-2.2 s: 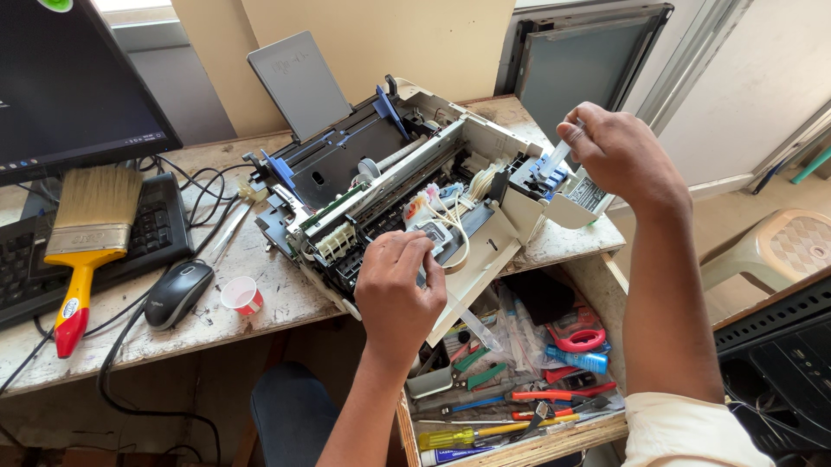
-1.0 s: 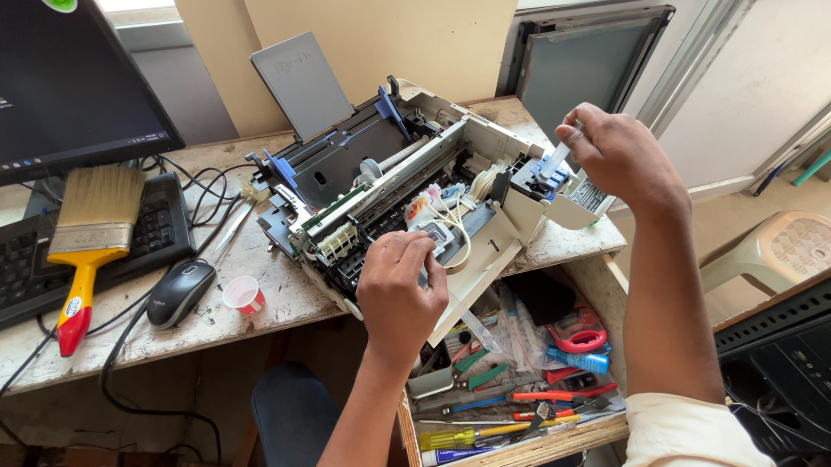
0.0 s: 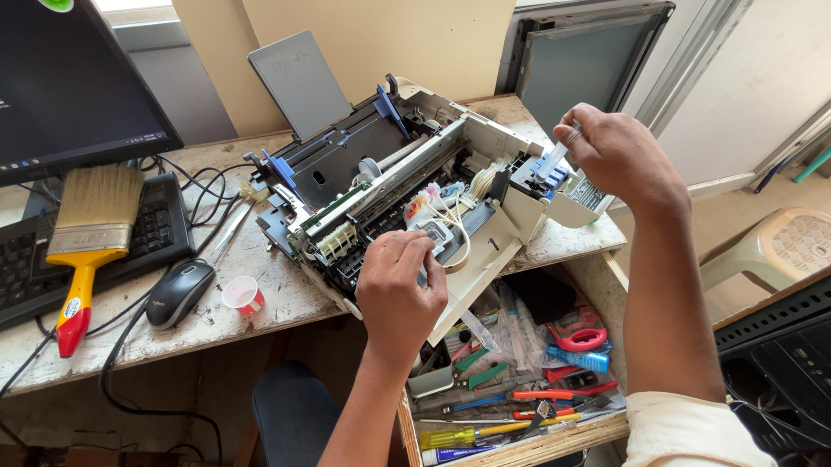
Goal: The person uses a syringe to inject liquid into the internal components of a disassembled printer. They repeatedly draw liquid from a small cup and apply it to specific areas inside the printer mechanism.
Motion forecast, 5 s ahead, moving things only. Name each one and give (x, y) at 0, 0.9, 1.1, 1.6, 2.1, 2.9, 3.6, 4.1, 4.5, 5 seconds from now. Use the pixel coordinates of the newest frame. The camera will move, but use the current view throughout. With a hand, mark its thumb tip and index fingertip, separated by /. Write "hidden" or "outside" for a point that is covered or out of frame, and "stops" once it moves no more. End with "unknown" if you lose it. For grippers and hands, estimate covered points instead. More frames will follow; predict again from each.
right hand: (559, 126)/(565, 135) (556, 127)/(565, 135) (554, 127)/(565, 135) (551, 129)/(558, 133) (550, 131)/(552, 132) (548, 135)/(554, 136) (546, 133)/(555, 134) (543, 135)/(552, 137) (546, 133)/(556, 133) (550, 133)/(558, 132)

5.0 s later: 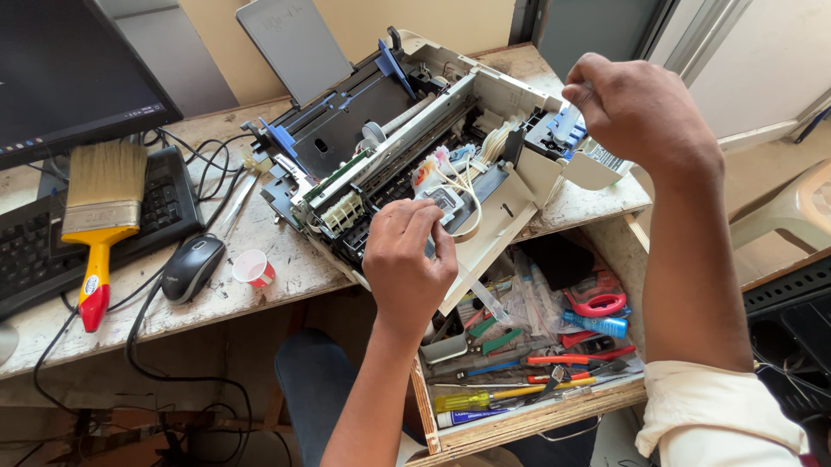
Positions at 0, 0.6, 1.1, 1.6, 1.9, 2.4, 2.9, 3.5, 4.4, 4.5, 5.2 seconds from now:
clear plastic syringe: (570, 117) (568, 117) (582, 132) (587, 120) (584, 115) (570, 128) (552, 147) (330, 275) (216, 264) (212, 263) (228, 271)
right hand: (568, 85)/(577, 84) (564, 88)/(568, 89) (518, 93)/(524, 92) (587, 107)/(587, 118) (590, 98)/(589, 105) (583, 135)/(591, 113) (578, 159)/(589, 125) (356, 305)/(346, 276) (231, 266)/(210, 252) (226, 263)/(208, 248) (241, 273)/(227, 258)

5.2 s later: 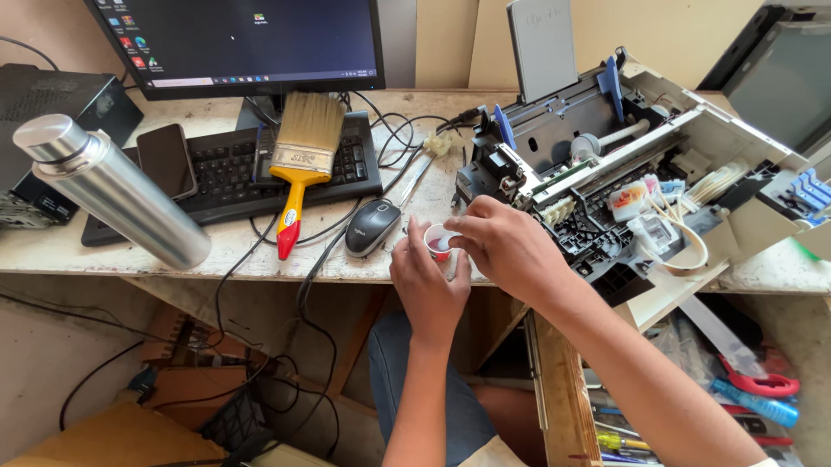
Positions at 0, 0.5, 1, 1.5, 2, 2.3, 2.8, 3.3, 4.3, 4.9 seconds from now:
left hand: (462, 254)/(414, 219) (457, 257)/(426, 228) (457, 257)/(436, 238) stops
right hand: (458, 244)/(449, 227) (457, 237)/(462, 220) (459, 243)/(467, 231) (461, 241)/(473, 226) (457, 245)/(473, 224) (457, 246)/(475, 222) (456, 243)/(460, 203) (464, 237)/(461, 197) (458, 241)/(454, 221) (456, 241)/(461, 221)

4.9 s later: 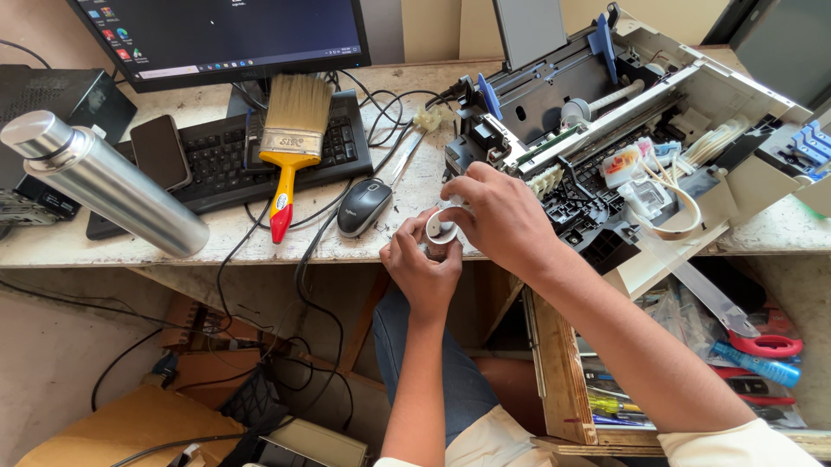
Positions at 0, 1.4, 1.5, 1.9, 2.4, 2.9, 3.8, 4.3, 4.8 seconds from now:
right hand: (445, 217)/(449, 197) (443, 213)/(446, 190) (445, 214)/(447, 193) (442, 216)/(449, 195) (444, 210)/(447, 191) (447, 209)/(436, 196) (442, 209)/(444, 181) (442, 210)/(439, 181) (439, 218)/(436, 199)

